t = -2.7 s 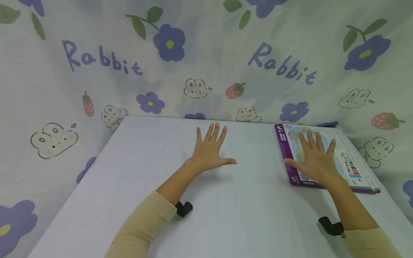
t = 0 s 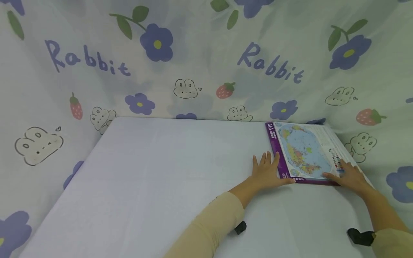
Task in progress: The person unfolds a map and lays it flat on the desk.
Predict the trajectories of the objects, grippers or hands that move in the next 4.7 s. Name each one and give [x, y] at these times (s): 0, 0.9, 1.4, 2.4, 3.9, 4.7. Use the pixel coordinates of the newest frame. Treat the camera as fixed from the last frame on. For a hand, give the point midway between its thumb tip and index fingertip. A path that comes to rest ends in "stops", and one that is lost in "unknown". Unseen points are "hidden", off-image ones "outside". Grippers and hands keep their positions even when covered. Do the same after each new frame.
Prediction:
purple-edged folding world map: [311, 151] [309, 151] [307, 153] [294, 154] [264, 146] [253, 141]
left hand: [281, 167] [276, 164] [272, 165] [260, 163] [228, 153] [215, 152]
right hand: [330, 168] [332, 168] [331, 169] [317, 169] [283, 159] [271, 153]

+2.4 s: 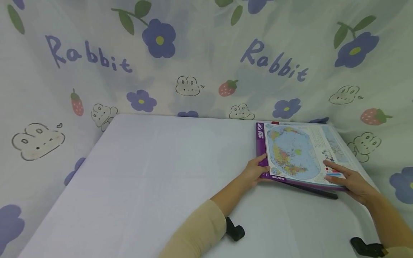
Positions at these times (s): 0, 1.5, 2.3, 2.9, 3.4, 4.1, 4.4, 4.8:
purple-edged folding world map: [297, 153] [268, 145] [256, 140] [242, 138] [230, 136] [217, 135] [213, 135] [212, 134]
left hand: [262, 162] [230, 152] [217, 150] [204, 149] [191, 149] [174, 151] [166, 151] [159, 150]
right hand: [320, 168] [286, 158] [274, 153] [262, 149] [249, 147] [238, 146] [236, 146] [239, 144]

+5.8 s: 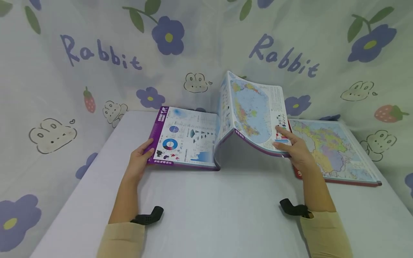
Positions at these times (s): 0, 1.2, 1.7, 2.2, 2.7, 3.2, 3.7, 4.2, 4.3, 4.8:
purple-edged folding world map: [221, 128] [216, 128] [206, 129] [201, 135] [199, 139] stops
left hand: [144, 144] [115, 146] [105, 149] [94, 154] stops
right hand: [269, 134] [283, 137] [277, 141] [274, 146] [272, 152] [273, 153] [286, 151] [301, 146] [305, 146] [327, 148]

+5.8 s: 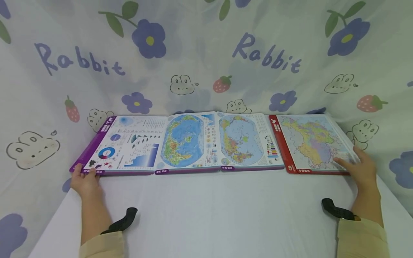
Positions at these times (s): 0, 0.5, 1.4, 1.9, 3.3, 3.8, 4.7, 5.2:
left hand: [76, 166] [76, 166] [76, 166] [76, 166] [93, 148] [118, 138] [164, 133] [195, 134]

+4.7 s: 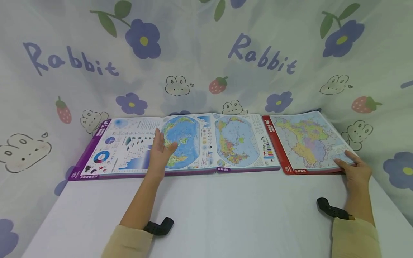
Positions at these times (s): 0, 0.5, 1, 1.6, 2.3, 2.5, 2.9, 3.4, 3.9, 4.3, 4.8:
red-edged folding China map: [308, 142] [308, 141] [308, 142] [308, 142] [309, 142] [308, 143] [309, 141] [308, 143] [305, 140] [294, 144] [289, 146]
left hand: [159, 135] [190, 135] [211, 136] [239, 139] [266, 149] [272, 151] [280, 156] [278, 154] [275, 152] [269, 153] [257, 151]
right hand: [335, 154] [334, 154] [334, 154] [334, 154] [337, 153] [336, 153] [340, 152] [338, 157] [335, 158] [324, 162] [313, 164]

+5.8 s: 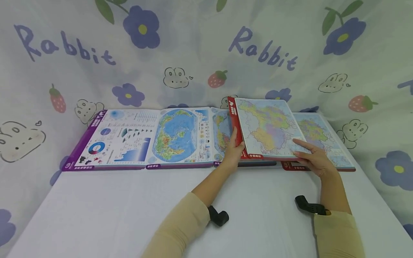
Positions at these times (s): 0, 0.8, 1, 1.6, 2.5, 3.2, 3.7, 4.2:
red-edged folding China map: [268, 129] [251, 120] [243, 121] [226, 120] [202, 121] [197, 124] [200, 125] [205, 125]
left hand: [234, 133] [214, 126] [207, 126] [186, 127] [153, 133] [136, 136] [124, 137] [121, 143]
right hand: [288, 146] [270, 140] [263, 140] [247, 138] [226, 138] [232, 136] [242, 133] [250, 132]

